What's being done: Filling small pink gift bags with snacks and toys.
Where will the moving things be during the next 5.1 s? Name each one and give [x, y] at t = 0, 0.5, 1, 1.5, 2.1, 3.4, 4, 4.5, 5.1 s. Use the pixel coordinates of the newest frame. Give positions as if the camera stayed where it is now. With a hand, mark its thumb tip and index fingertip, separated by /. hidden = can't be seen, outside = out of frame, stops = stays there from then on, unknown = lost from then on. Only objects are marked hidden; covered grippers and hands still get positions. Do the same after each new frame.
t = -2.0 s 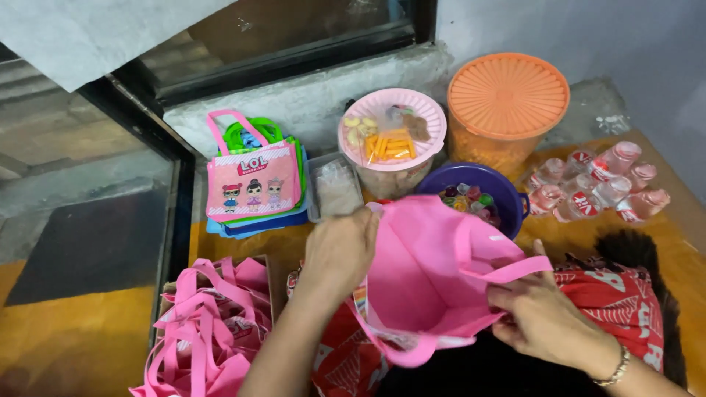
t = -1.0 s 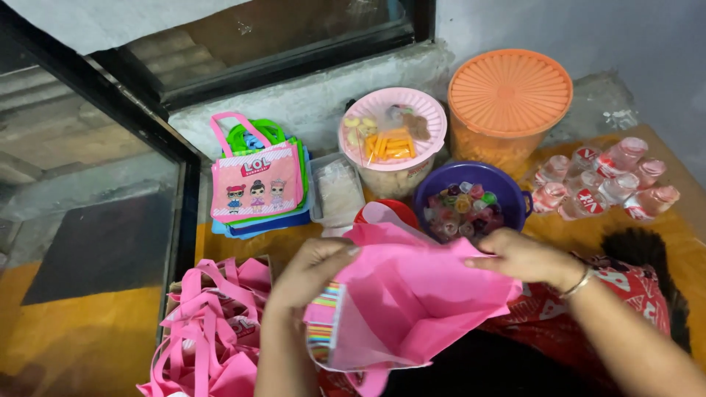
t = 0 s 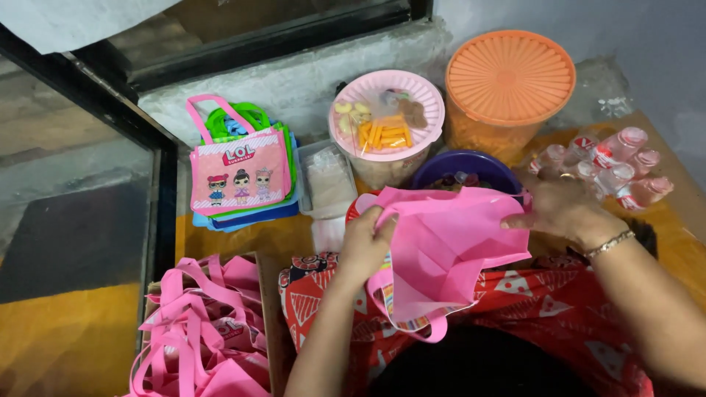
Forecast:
pink fabric gift bag: [443, 254] [415, 238] [402, 237] [396, 246] [396, 248] [398, 255] [396, 262] [377, 272] [371, 275]
packet of orange snack sticks: [385, 133] [385, 133] [362, 141] [361, 139] [358, 136] [335, 175] [312, 197] [304, 203] [307, 203]
left hand: [397, 216]/[390, 230] [359, 210]/[361, 201] [370, 236]/[365, 213] [367, 246]/[362, 220] [363, 249]/[360, 226] [365, 252]/[362, 228] [361, 266]/[372, 242] [353, 276]/[363, 255] [350, 273]/[355, 256]
right hand: [503, 228]/[513, 173] [431, 223]/[424, 196] [373, 163]/[362, 135] [376, 145]/[362, 129] [365, 160]/[362, 126] [358, 165]/[355, 136] [339, 171]/[337, 168] [309, 225]/[304, 199] [300, 202]/[311, 204]

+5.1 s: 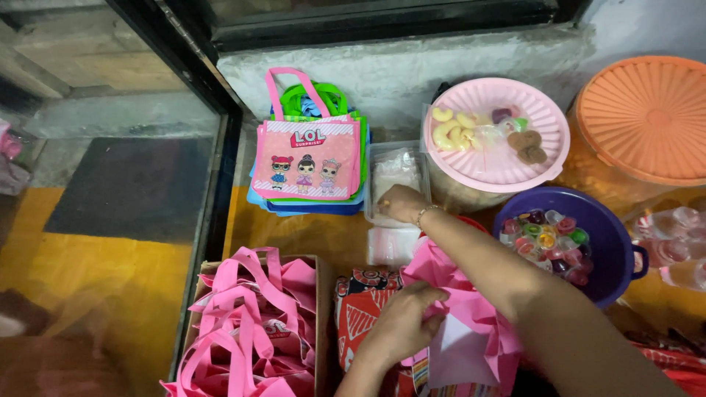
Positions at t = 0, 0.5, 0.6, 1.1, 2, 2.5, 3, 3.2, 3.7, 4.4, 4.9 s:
pink fabric gift bag: [463, 325] [500, 334] [509, 349] [520, 386] [507, 361] [528, 368] [556, 360] [646, 373] [607, 389] outside outside
packet of orange snack sticks: [386, 212] [450, 220] [478, 239] [461, 345] [456, 370] [460, 330] [531, 334] [647, 332] [541, 343] [544, 352] [563, 360]
left hand: [438, 315]/[447, 298] [441, 318]/[452, 300] [443, 319]/[455, 306] [463, 345]/[453, 314] [432, 358]/[441, 302] [465, 377]/[464, 299] outside/[495, 316] outside/[546, 338] outside/[543, 319] outside/[531, 327] [531, 384]/[543, 329]
right hand: [377, 208]/[390, 213] [462, 185]/[437, 196] [500, 194]/[466, 209] [480, 328]/[455, 307] outside/[429, 353] [457, 369]/[447, 329] [558, 377]/[524, 334] [618, 369]/[591, 323] [546, 378]/[535, 334] outside/[523, 363] outside/[661, 309]

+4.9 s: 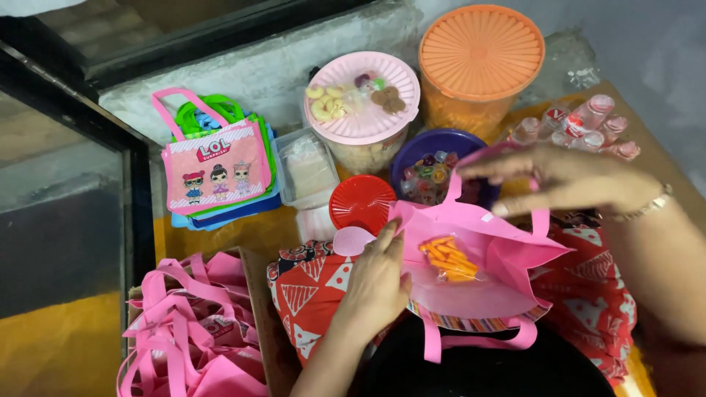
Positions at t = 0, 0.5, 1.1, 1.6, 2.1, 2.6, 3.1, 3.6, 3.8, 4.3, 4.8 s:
pink fabric gift bag: [472, 265] [474, 261] [475, 255] [466, 250] [452, 242] [445, 247] [436, 253] [454, 246] [452, 245] [444, 254] [450, 253]
packet of brown cookies: [387, 99] [387, 99] [387, 99] [385, 94] [375, 98] [398, 70] [416, 249] [421, 258] [404, 259] [407, 251] [408, 277]
left hand: [404, 273]/[400, 227] [431, 257]/[426, 213] [421, 226]/[428, 214] [420, 223]/[418, 205] [409, 235]/[423, 216] [401, 276]/[397, 204] [380, 259]/[388, 202] [377, 236]/[399, 204] [376, 246]/[399, 207] [363, 263]/[387, 218] [362, 246]/[387, 204]
right hand: [496, 215]/[456, 175] [446, 221]/[445, 214] [449, 217]/[437, 213] [393, 92]/[399, 86] [376, 114]/[384, 103] [405, 75]/[401, 79] [427, 248]/[427, 263] [419, 255]/[407, 255] [403, 266]/[386, 239] [409, 250]/[403, 259] [406, 283]/[394, 276]

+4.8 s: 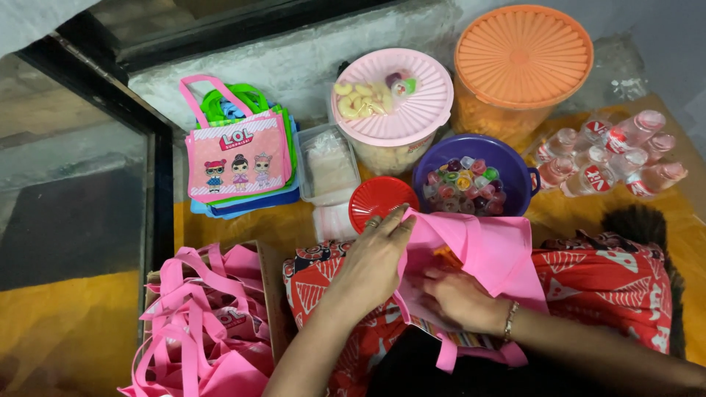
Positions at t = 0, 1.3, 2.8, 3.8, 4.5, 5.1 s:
pink fabric gift bag: [474, 273] [479, 272] [485, 283] [467, 257] [461, 254] [450, 262]
packet of orange snack sticks: [446, 256] [458, 263] [468, 274] stops
packet of brown cookies: [425, 289] [431, 270] stops
left hand: [382, 256]/[411, 215] [409, 273]/[424, 222] [412, 270]/[433, 215] [409, 271]/[429, 217] [409, 269]/[424, 219] [406, 266]/[420, 218]
right hand: [422, 294]/[409, 285] [459, 266]/[441, 253] [448, 173]/[447, 169] [403, 105]/[398, 73] [408, 60]/[393, 63] [348, 133]/[351, 114]

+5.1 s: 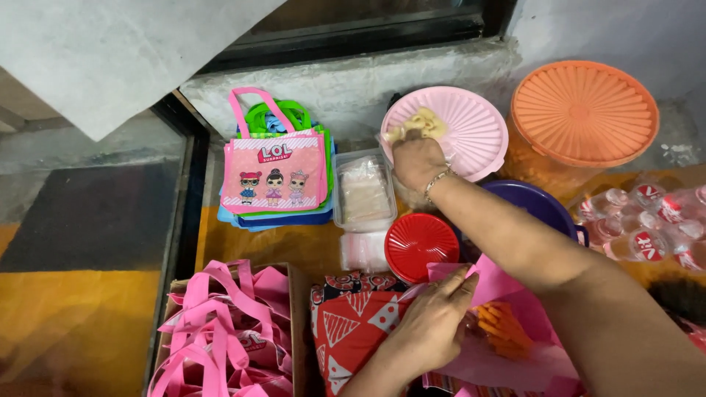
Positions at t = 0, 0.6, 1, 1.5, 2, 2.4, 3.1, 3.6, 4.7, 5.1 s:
pink fabric gift bag: [507, 329] [513, 332] [515, 335] [522, 337] [533, 337] [537, 335] [541, 335] [533, 327] [537, 329] [541, 320]
packet of colorful jelly cups: hidden hidden hidden hidden hidden hidden hidden hidden [505, 293] [507, 278]
packet of pale yellow curl snacks: [417, 127] [423, 131] [416, 135] [476, 196] [512, 312] hidden hidden [488, 290] stops
left hand: [455, 323]/[476, 274] [460, 326]/[477, 278] [455, 329]/[478, 280] [451, 308]/[474, 258] [464, 294]/[489, 245] [480, 308]/[497, 246] [484, 300]/[502, 245] [491, 301]/[503, 270] [481, 292]/[499, 260] [483, 292]/[500, 258]
right hand: [396, 168]/[401, 149] [411, 162]/[415, 156] [422, 159]/[423, 153] [526, 173]/[549, 180] [540, 320]/[542, 318] [487, 294]/[485, 284] [484, 291]/[481, 282] [505, 273]/[512, 266] [512, 318]/[501, 291] [526, 280]/[522, 275]

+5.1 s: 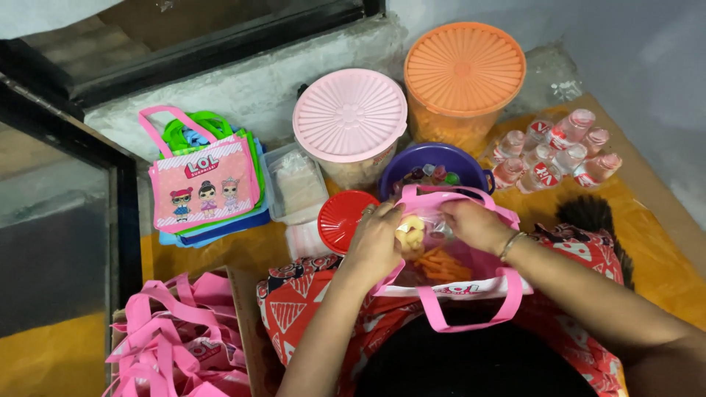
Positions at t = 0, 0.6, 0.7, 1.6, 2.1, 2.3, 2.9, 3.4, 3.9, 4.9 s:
pink fabric gift bag: [447, 251] [450, 247] [451, 245] [465, 247] [459, 246] [461, 247] [450, 254] [452, 254] [453, 259] [456, 266]
small water bottle with red label: [548, 173] [548, 173] [548, 173] [560, 163] [558, 171] [564, 182] [459, 255] [464, 249] stops
left hand: [396, 241]/[405, 206] [405, 244]/[416, 219] [415, 243]/[410, 216] [382, 245]/[398, 206] [383, 248]/[397, 209] [387, 248]/[397, 210] [391, 254]/[400, 213] [388, 254]/[396, 215] [380, 254]/[391, 215] [379, 261]/[389, 220]
right hand: [444, 224]/[442, 221] [456, 230]/[459, 218] [479, 256]/[479, 246] [533, 173]/[555, 159] [541, 178]/[564, 160] [569, 177]/[580, 167] [472, 278]/[438, 225] [472, 262]/[463, 236] [481, 268]/[473, 248] [464, 251]/[464, 221]

